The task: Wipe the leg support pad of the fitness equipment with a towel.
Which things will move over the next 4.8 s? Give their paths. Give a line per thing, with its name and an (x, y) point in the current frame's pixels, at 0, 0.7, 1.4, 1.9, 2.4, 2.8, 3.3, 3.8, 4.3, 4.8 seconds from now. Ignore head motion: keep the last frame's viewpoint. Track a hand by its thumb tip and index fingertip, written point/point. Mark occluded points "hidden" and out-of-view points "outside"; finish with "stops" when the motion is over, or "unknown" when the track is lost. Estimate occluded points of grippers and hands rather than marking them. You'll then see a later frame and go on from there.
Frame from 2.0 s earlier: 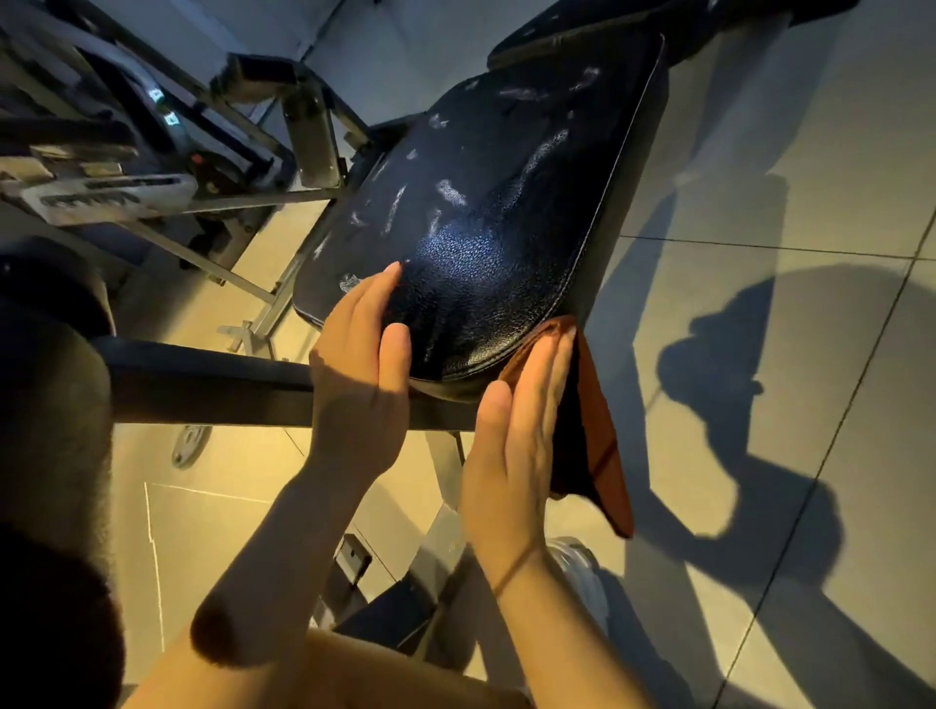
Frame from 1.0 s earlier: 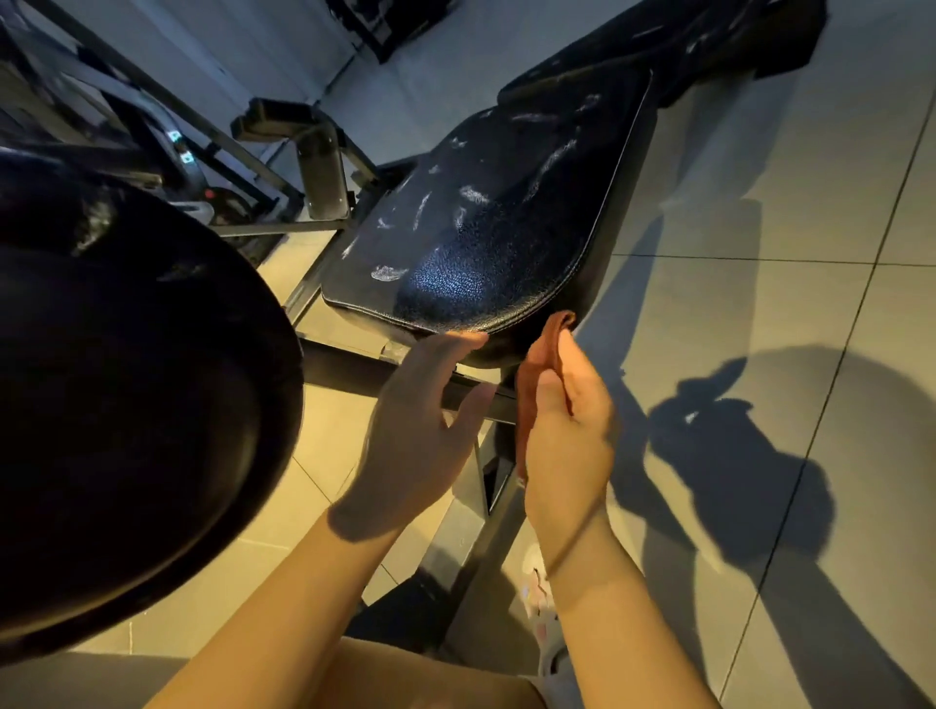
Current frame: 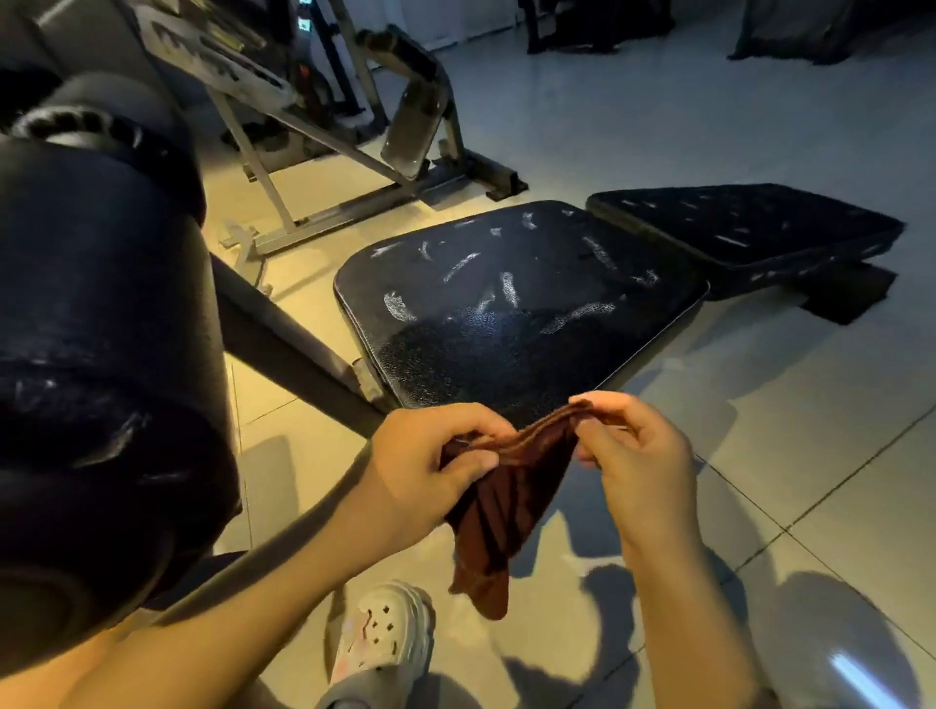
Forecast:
reddish-brown towel: (507, 494) (492, 445) (480, 437) (522, 376) (497, 425) (569, 338) (600, 319) (527, 384) (554, 360) (547, 351)
left hand: (498, 455)/(521, 442) (396, 384)/(379, 346) (393, 372)/(380, 353) (386, 310)/(385, 296) (386, 309)/(384, 291) (439, 317)/(421, 315) (421, 319)/(406, 321) (396, 339)/(380, 335) (385, 351)/(382, 339) (416, 351)/(399, 340)
right hand: (577, 420)/(570, 401) (452, 390)/(453, 364) (443, 410)/(456, 352) (475, 321)/(485, 280) (408, 396)/(395, 340) (512, 286)/(505, 253) (557, 269)/(560, 236) (504, 365)/(475, 318) (529, 341)/(507, 300) (488, 297)/(489, 262)

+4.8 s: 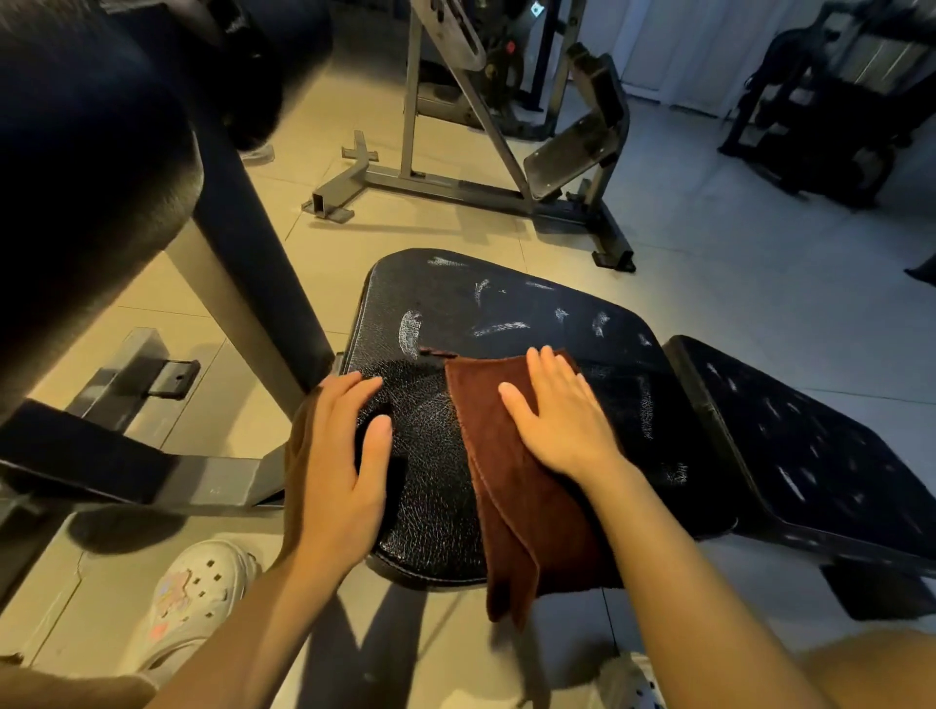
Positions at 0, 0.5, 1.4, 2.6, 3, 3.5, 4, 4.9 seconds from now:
reddish-brown towel: (526, 475) (500, 491) (542, 482) (487, 526) (583, 504) (557, 513) (553, 535) (620, 520)
left hand: (378, 409)/(380, 377) (355, 406)/(359, 369) (364, 400)/(368, 363) (348, 406)/(345, 364) (344, 404)/(339, 369) (432, 421)/(423, 373) (471, 433)/(455, 388) (475, 435)/(456, 399)
right hand: (505, 384)/(533, 346) (487, 424)/(509, 372) (521, 411)/(543, 367) (372, 465)/(372, 390) (546, 405)/(571, 371) (568, 446)/(599, 405) (505, 470)/(514, 406) (625, 478)/(673, 447)

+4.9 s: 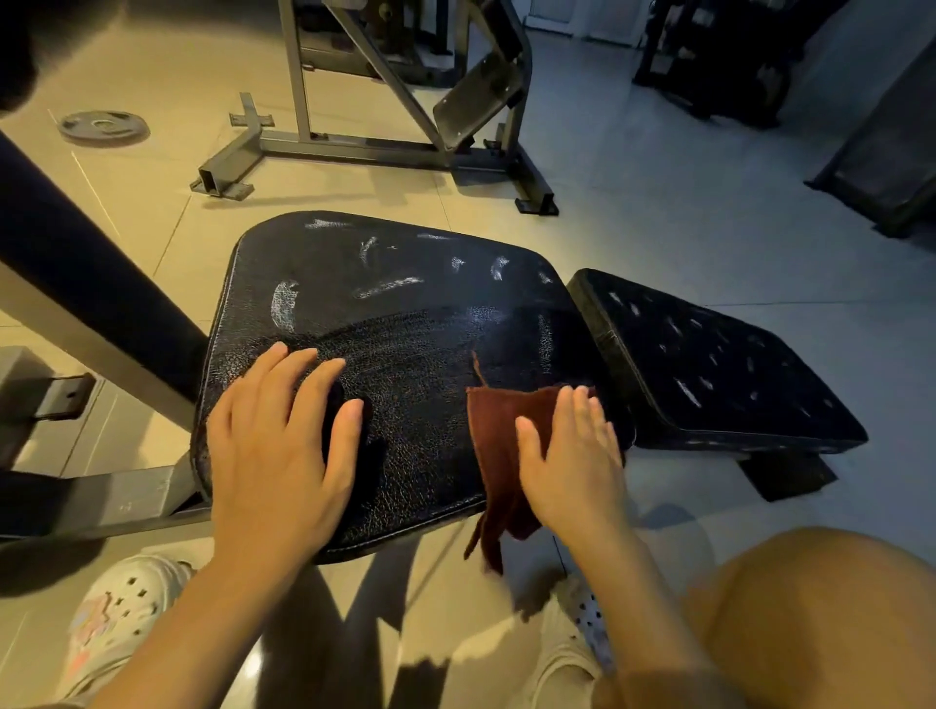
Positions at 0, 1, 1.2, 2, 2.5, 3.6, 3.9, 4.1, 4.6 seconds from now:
reddish-brown towel: (524, 456) (543, 420) (536, 417) (495, 442) (550, 413) (446, 469) (396, 460) (384, 458) (400, 439)
left hand: (347, 398)/(330, 365) (345, 395)/(330, 368) (344, 397)/(326, 368) (346, 396)/(328, 372) (344, 398)/(330, 375) (293, 401)/(316, 368) (156, 392)/(181, 357) (116, 418)/(134, 390) (196, 397)/(212, 369)
right hand: (522, 415)/(569, 377) (513, 337)/(545, 307) (491, 346)/(514, 310) (406, 401)/(420, 338) (529, 349)/(557, 314) (369, 436)/(399, 363) (344, 378)/(386, 324) (309, 451)/(291, 387) (328, 369)/(353, 316)

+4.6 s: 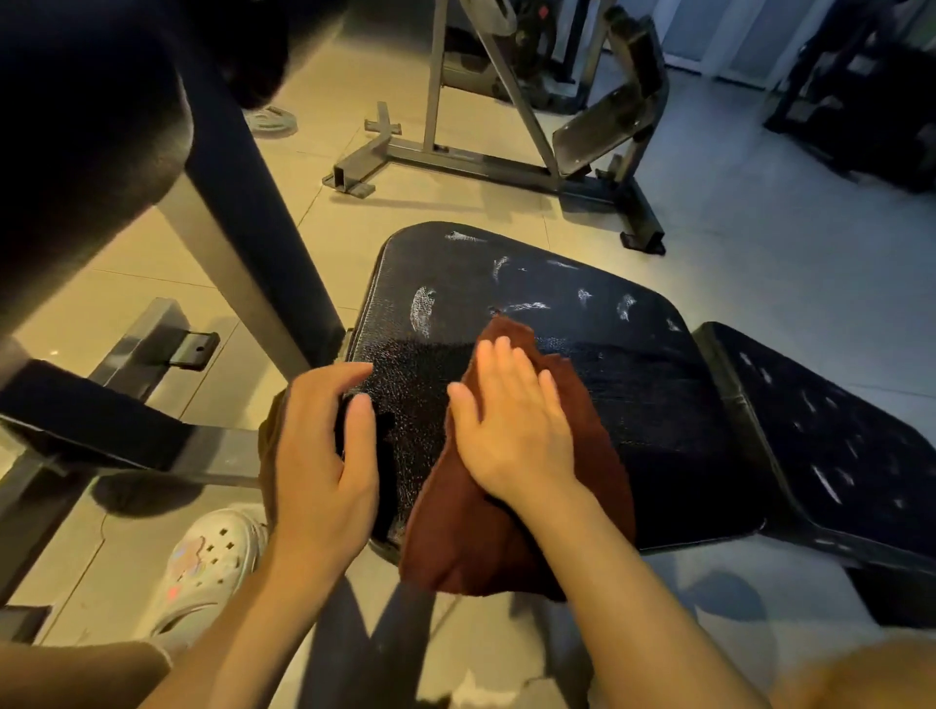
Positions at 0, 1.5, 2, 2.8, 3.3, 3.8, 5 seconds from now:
reddish-brown towel: (512, 468) (656, 510) (648, 556) (648, 536) (536, 565) (336, 643) (456, 623)
left hand: (355, 391)/(373, 367) (436, 410)/(437, 385) (406, 406)/(413, 379) (335, 413)/(351, 387) (320, 513)/(336, 483) (345, 699)/(337, 636) (420, 564)/(428, 529)
right hand: (457, 383)/(485, 334) (687, 428)/(732, 415) (628, 543)/(673, 476) (700, 481)/(729, 457) (484, 542)/(495, 497) (369, 561)/(313, 577) (562, 395)/(533, 435)

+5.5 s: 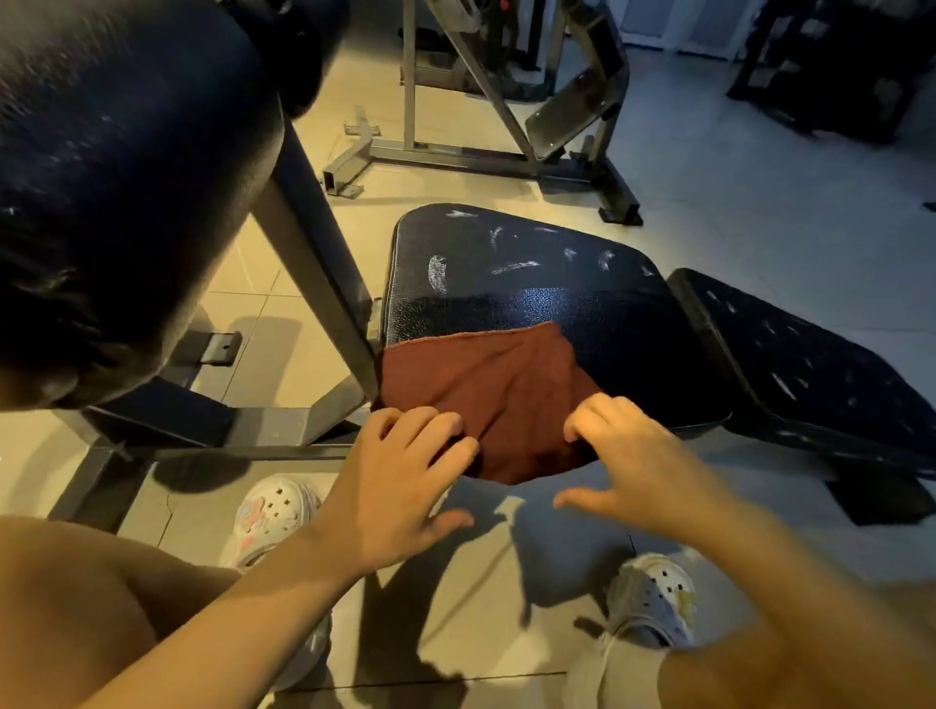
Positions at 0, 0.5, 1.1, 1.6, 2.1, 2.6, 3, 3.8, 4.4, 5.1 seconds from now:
reddish-brown towel: (490, 398) (493, 395) (668, 321) (525, 428) (488, 427) (538, 397) (627, 392) (665, 381) (622, 404) (540, 401)
left hand: (465, 517)/(460, 445) (441, 474)/(443, 436) (594, 196)/(598, 181) (413, 354)/(423, 356) (335, 347)/(343, 342) (380, 329)/(398, 318) (384, 349)/(401, 341) (470, 363)/(459, 341) (468, 360)/(450, 335) (451, 354)/(440, 328)
right hand: (557, 516)/(574, 455) (615, 381)/(594, 365) (843, 286)/(806, 274) (514, 520)/(496, 530) (382, 397)/(378, 343) (488, 347)/(496, 310) (583, 349)/(598, 321) (641, 325)/(655, 302) (599, 388)/(602, 345) (498, 361)/(504, 315)

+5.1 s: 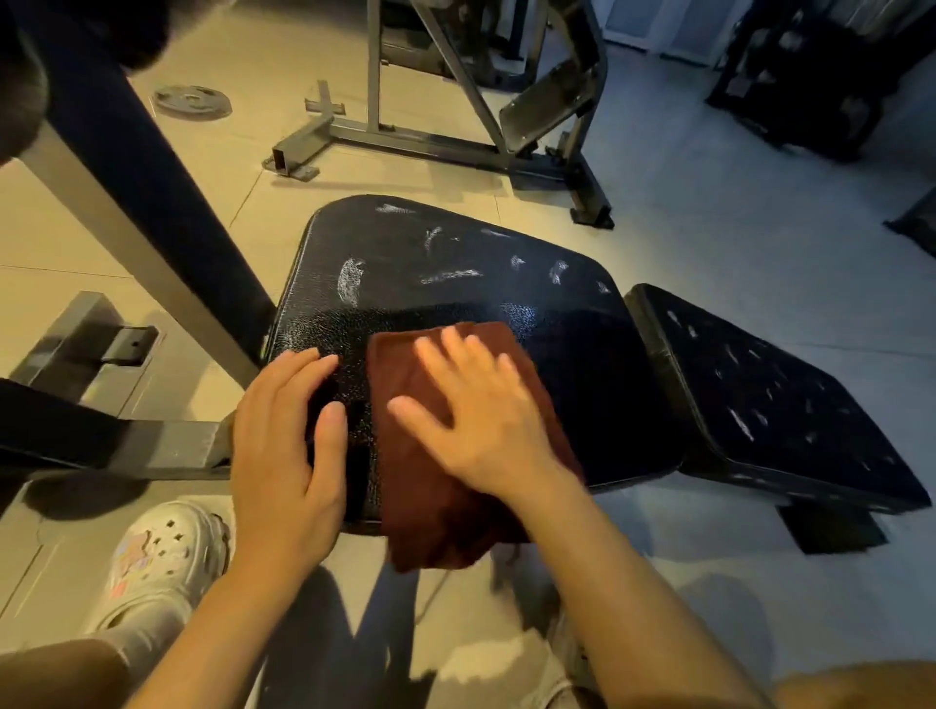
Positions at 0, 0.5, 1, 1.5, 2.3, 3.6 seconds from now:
reddish-brown towel: (456, 446) (437, 452) (341, 446) (339, 469) (461, 494) (427, 505)
left hand: (328, 395)/(328, 355) (185, 394)/(200, 360) (82, 419)/(114, 386) (107, 428)/(138, 400) (256, 389)/(280, 374) (364, 431)/(395, 378)
right hand: (402, 399)/(424, 336) (372, 412)/(405, 351) (242, 434)/(249, 346) (249, 466)/(286, 387) (441, 478)/(485, 431) (438, 476)/(529, 511)

